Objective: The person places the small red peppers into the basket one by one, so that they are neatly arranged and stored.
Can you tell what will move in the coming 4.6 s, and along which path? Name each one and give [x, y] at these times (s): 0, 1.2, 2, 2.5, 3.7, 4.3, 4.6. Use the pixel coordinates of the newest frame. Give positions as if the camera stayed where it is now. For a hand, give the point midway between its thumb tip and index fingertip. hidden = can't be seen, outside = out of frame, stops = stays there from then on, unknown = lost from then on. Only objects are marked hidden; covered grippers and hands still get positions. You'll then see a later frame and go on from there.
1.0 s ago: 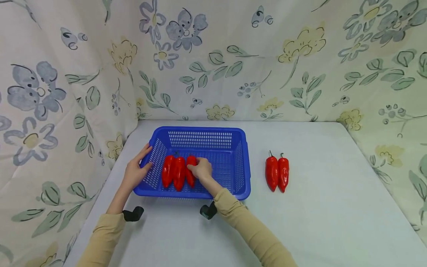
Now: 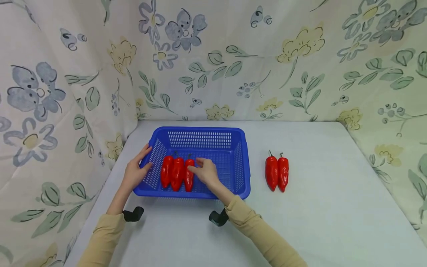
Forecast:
right hand: [191, 163] [209, 149] [243, 148] [264, 147] [292, 167] [288, 169] [287, 169]

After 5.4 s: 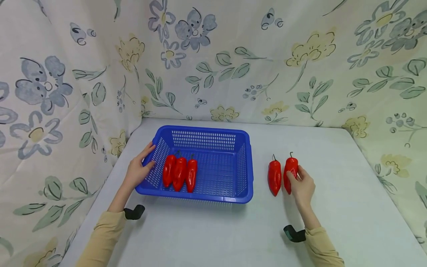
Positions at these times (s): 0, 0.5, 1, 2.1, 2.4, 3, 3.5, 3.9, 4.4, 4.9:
small red pepper: [290, 174] [291, 165] [289, 155] [246, 150] [236, 152] [214, 161] [208, 169] [205, 172] [203, 177] [203, 177]
right hand: [297, 169] [298, 158] [297, 147] [251, 143] [241, 145] [215, 153] [209, 163] stops

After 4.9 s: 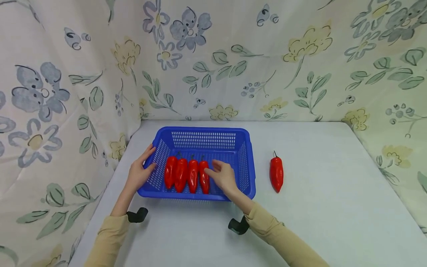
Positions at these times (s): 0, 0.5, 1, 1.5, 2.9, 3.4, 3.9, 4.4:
right hand: [208, 165] [215, 164] [223, 161] [235, 160] [279, 158] [284, 162] [282, 168] [281, 169]

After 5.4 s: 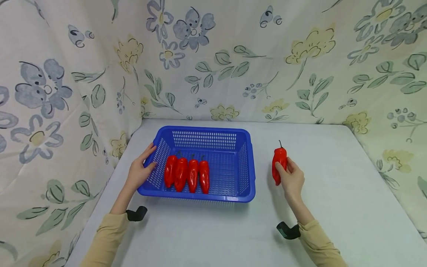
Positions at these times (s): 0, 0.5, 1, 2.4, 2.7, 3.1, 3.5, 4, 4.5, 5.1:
small red pepper: [279, 165] [281, 159] [274, 155] [232, 151] [224, 155] [219, 166] [218, 170] [216, 177] stops
right hand: [285, 160] [288, 153] [281, 150] [236, 146] [227, 149] [220, 159] [219, 165] [218, 167] [220, 169] [225, 167]

